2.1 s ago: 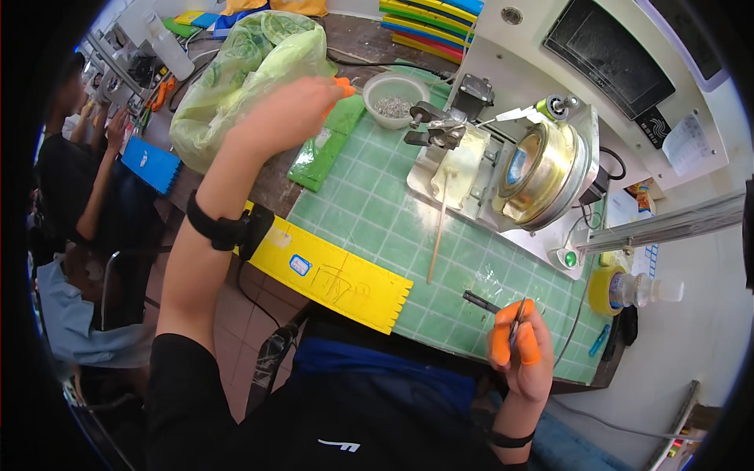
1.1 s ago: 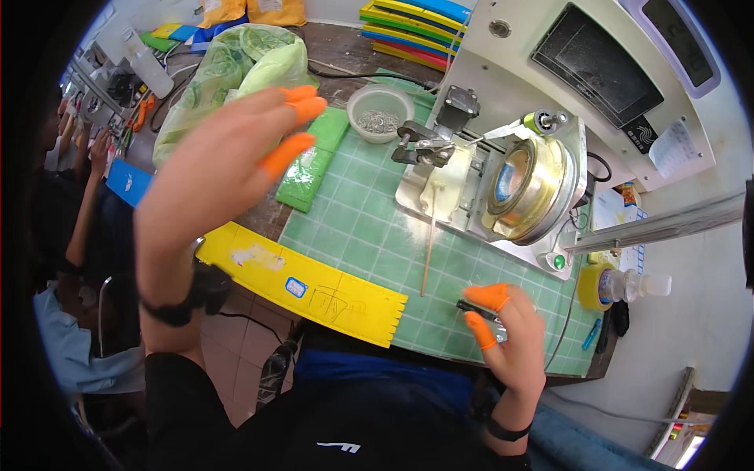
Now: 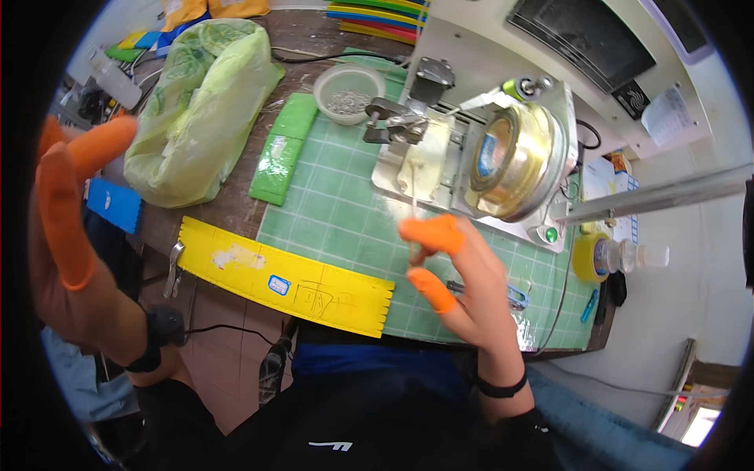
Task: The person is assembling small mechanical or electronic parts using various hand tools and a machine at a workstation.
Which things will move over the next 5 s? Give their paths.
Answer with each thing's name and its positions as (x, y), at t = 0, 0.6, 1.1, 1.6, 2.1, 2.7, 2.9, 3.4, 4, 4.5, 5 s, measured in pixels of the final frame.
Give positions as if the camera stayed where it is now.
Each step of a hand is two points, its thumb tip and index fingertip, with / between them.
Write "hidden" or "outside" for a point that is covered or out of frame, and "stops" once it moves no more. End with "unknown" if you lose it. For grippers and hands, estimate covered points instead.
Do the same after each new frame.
white needle-tip glue bottle: (653, 256) (653, 256) (653, 256) (653, 256) (653, 256) (653, 256) (653, 256) (653, 256) (713, 297) (592, 118) (574, 116)
small fishhook with tied line: hidden (426, 136) (430, 125) (423, 131) (440, 121) (433, 145) (433, 165) (420, 141) (433, 147) (447, 153) (449, 153)
left hand: (69, 190)/(78, 146) (368, 153)/(417, 92) (380, 134)/(424, 93) (385, 148)/(393, 134) (422, 126)/(420, 106) (412, 150)/(426, 132) (407, 170)/(419, 158) (393, 145)/(394, 133) (428, 162)/(432, 148) stops
right hand: (409, 272)/(411, 231) (441, 140)/(434, 130) (438, 135)/(438, 127) (439, 133)/(432, 127) (443, 134)/(440, 125) (428, 163)/(428, 148) (423, 182)/(421, 169) (663, 309)/(639, 293) (719, 303)/(715, 282) (665, 124)/(626, 97) (595, 121)/(621, 99)

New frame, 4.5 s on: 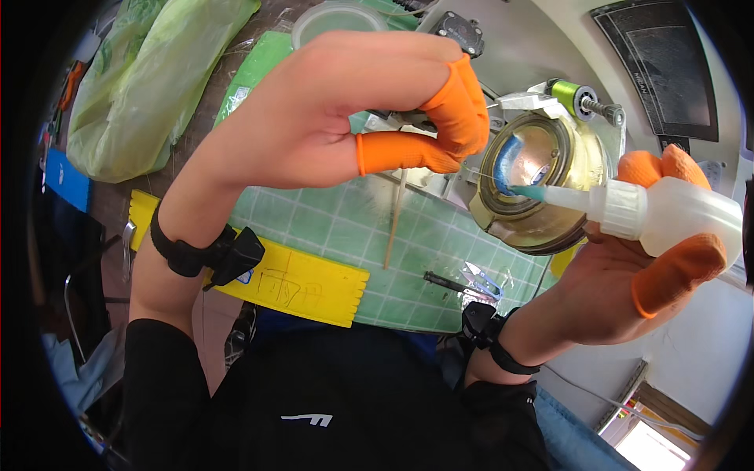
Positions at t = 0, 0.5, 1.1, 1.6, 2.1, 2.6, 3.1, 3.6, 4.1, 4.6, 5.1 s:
black tweezers: (457, 286) (457, 286) (457, 286) (457, 286) (457, 286) (457, 286) (460, 305) (669, 296) (603, 241) (601, 247) (594, 258)
white needle-tip glue bottle: (666, 214) (647, 191) (640, 191) (661, 338) (639, 282) (632, 283) stops
left hand: (438, 172)/(449, 149) (443, 178)/(450, 155) (439, 171)/(444, 151) (395, 161)/(402, 140) (348, 105)/(355, 91) (404, 127)/(415, 106) (445, 155)/(450, 138) (441, 159)/(444, 147) (449, 165)/(455, 147) stops
right hand: (722, 267)/(683, 162) (662, 208)/(678, 164) (670, 232)/(663, 157) (657, 361)/(666, 329) (636, 274)/(642, 271) (479, 317)/(488, 301) (465, 329)/(463, 303) (691, 332)/(677, 261) (589, 235)/(586, 179) (563, 227)/(576, 173) (537, 253)/(553, 182)

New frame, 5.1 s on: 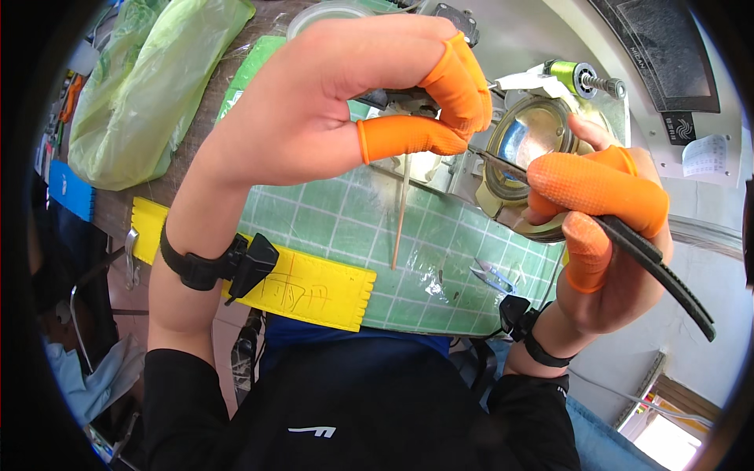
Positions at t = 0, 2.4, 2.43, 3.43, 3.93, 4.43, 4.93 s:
black tweezers: (610, 224) (481, 306) stops
small fishhook with tied line: (471, 146) hidden hidden (493, 386) (485, 380) (506, 385) (528, 388)
left hand: (442, 148)/(447, 128) (85, 339)/(73, 345) (118, 317)/(110, 336) (470, 387)/(477, 381) (464, 392)/(471, 384) (464, 360)/(486, 373) (503, 391)/(511, 386)
right hand: (547, 229)/(557, 155) (508, 421)/(535, 372) (506, 444)/(531, 387) (452, 400)/(512, 366) (448, 384)/(489, 364) (487, 363)/(502, 351) (531, 438)/(543, 361)

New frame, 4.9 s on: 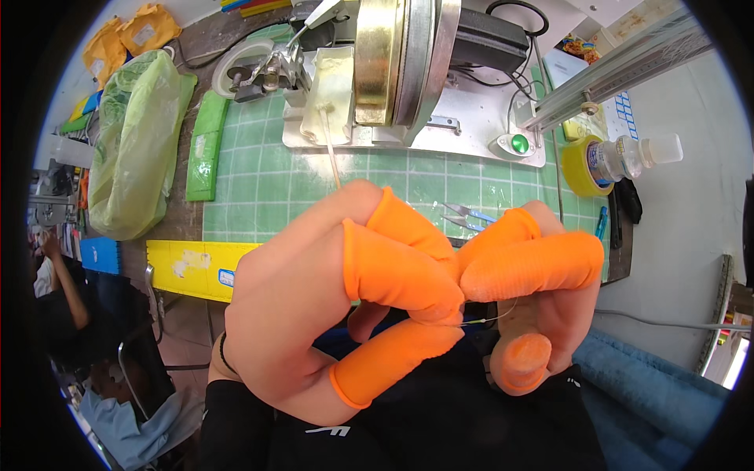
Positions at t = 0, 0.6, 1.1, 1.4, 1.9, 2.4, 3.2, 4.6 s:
small fishhook with tied line: (469, 321) (453, 325) (467, 335) (462, 335) (458, 335) (440, 319) hidden hidden
left hand: (441, 334)/(423, 315) (431, 342)/(406, 312) (417, 333)/(414, 316) (424, 328)/(424, 313) (436, 351)/(411, 312) (435, 335)/(399, 270) (411, 273)/(411, 260) (116, 414)/(102, 413)
right hand: (500, 413)/(484, 272) (425, 350)/(463, 286) (441, 363)/(471, 305) (436, 369)/(466, 304) (418, 372)/(470, 289) (422, 333)/(467, 300) (448, 290)/(450, 266) (321, 306)/(265, 262)

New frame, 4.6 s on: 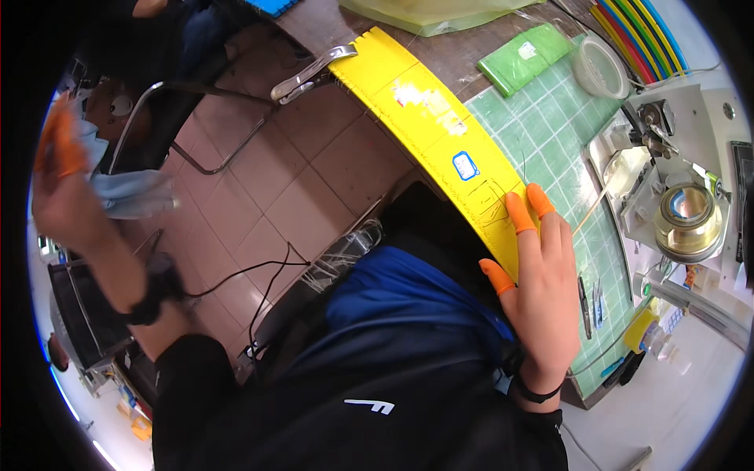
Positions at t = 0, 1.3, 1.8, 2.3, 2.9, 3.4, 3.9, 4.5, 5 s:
left hand: (87, 149)/(72, 134) (346, 144)/(365, 123) (358, 128)/(372, 108) (361, 131)/(371, 118) (355, 134)/(370, 120) (357, 138)/(364, 118) (362, 136)/(372, 124) (350, 133)/(356, 115) (347, 135)/(357, 115)
right hand: (496, 263)/(516, 198) (476, 272)/(502, 195) stops

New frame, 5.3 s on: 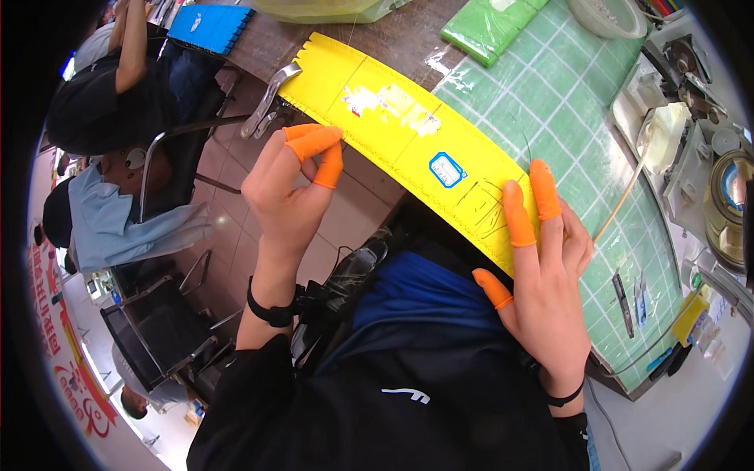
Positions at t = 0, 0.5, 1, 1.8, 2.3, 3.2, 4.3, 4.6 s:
small bare metal fishhook: hidden hidden hidden hidden hidden hidden outside (634, 30)
left hand: (329, 150)/(330, 130) (336, 156)/(331, 139) (453, 339)/(533, 377) unknown

